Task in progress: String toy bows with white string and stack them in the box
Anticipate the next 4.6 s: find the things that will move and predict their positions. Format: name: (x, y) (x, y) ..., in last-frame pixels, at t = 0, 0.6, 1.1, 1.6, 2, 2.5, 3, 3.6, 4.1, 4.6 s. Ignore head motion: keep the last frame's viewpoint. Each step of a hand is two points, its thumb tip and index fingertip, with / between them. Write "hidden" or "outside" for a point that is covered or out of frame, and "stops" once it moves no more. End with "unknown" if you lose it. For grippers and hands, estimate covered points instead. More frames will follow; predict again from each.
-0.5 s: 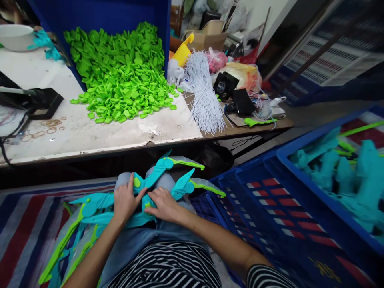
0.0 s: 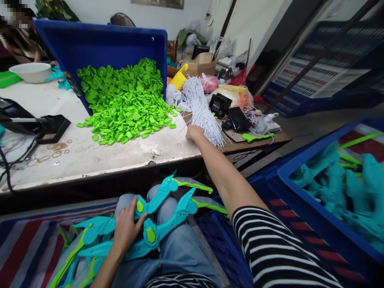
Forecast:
teal and green toy bow: (151, 234) (151, 234) (151, 234) (151, 234) (144, 239) (155, 249) stops
white string: hidden (202, 165) (225, 177) (221, 178) (217, 180) (200, 247) (182, 268) (177, 264) stops
white string: hidden (201, 162) (214, 173) (212, 174) (209, 176) (212, 178) (213, 182) (214, 172) (214, 169) (212, 168)
left hand: (143, 211)/(136, 196) (140, 211)/(133, 198) (211, 238)/(210, 243) (219, 227)/(222, 227) (232, 229)/(232, 233) (170, 264)/(158, 279) outside (175, 232)/(175, 229) (204, 204)/(208, 202) (209, 202)/(211, 204)
right hand: (185, 134)/(189, 131) (200, 171)/(204, 174) (241, 223)/(239, 224) (236, 224)/(234, 225) (234, 224)/(232, 225) (236, 226)/(237, 228) (238, 231)/(239, 234) (213, 195)/(213, 196) (213, 195)/(211, 199) (212, 196)/(209, 199)

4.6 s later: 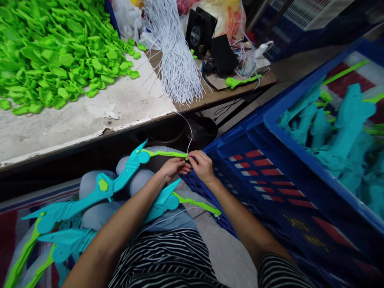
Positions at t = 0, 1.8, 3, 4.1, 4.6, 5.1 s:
teal and green toy bow: (103, 186) (117, 176) (111, 178) (46, 221) (36, 227) (35, 221)
white string: (189, 126) (76, 231) (62, 218) (65, 229) (89, 222) (74, 233)
left hand: (187, 161)/(189, 164) outside outside outside outside outside
right hand: (188, 156)/(186, 159) (98, 186)/(84, 184) (94, 188)/(91, 182) outside outside outside

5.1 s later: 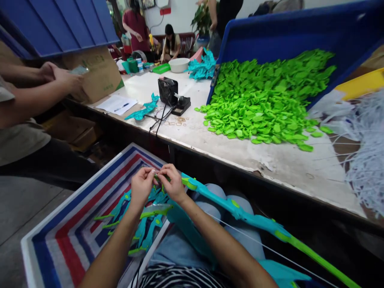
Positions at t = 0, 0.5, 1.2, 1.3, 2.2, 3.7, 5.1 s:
teal and green toy bow: (201, 244) (201, 244) (201, 244) (201, 244) (205, 264) outside outside
teal and green toy bow: (235, 206) (238, 210) (231, 212) (231, 214) (227, 218) stops
white string: (252, 238) (254, 251) outside outside (224, 265) stops
left hand: (156, 170)/(156, 171) (161, 174)/(159, 175) (165, 180)/(162, 183) (164, 182)/(164, 185) (151, 244)/(145, 261) (149, 204)/(147, 196) (140, 195)/(139, 196)
right hand: (160, 174)/(159, 177) (161, 174)/(155, 171) (165, 177)/(163, 181) (165, 177)/(164, 181) (145, 222)/(141, 208) (157, 226)/(153, 212) (144, 205)/(141, 207)

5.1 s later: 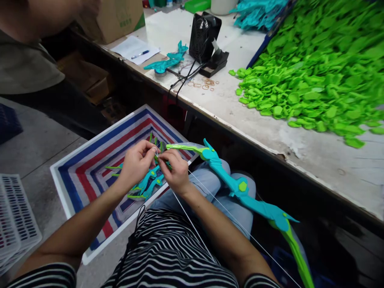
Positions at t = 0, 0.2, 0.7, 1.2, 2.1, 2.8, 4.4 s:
teal and green toy bow: (207, 236) (207, 235) (207, 232) (209, 233) (220, 237) (231, 203) (138, 161)
teal and green toy bow: (242, 187) (242, 187) (242, 187) (242, 187) (244, 192) (243, 202) hidden
white string: (195, 228) (195, 226) (198, 226) (199, 228) (192, 237) (243, 186) (136, 158)
white string: (234, 219) (234, 219) (234, 219) (234, 219) (234, 219) (271, 185) hidden
left hand: (158, 148)/(156, 150) (163, 149)/(158, 152) (166, 150)/(161, 153) (165, 158)/(164, 156) (164, 189)/(167, 189) (204, 188)/(217, 173) (134, 167)/(132, 165)
right hand: (160, 158)/(157, 160) (164, 154)/(161, 156) (164, 151)/(157, 144) (165, 153)/(161, 156) (216, 175)/(219, 166) (227, 180)/(223, 182) unknown

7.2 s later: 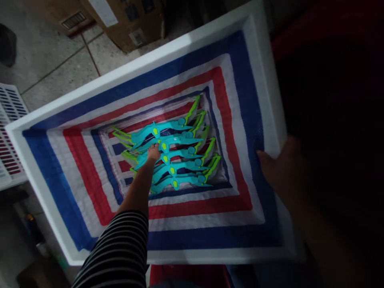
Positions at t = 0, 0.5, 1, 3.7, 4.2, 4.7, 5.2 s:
teal and green toy bow: (164, 146) (156, 156) (157, 203) (153, 139) (154, 147) (154, 156) (154, 156)
left hand: (158, 152)/(157, 145) (149, 164)/(148, 157) (148, 209)/(151, 198) (167, 133)/(166, 132) unknown
right hand: (256, 151)/(280, 135) (257, 150)/(278, 136) (251, 157)/(266, 136) unknown

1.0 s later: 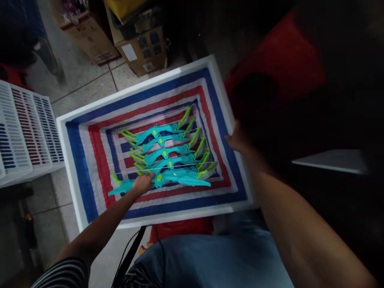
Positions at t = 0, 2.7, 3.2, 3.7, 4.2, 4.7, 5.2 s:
teal and green toy bow: (159, 179) (157, 136) (158, 140) (158, 145) stops
left hand: (151, 184)/(154, 178) (168, 132)/(167, 132) unknown

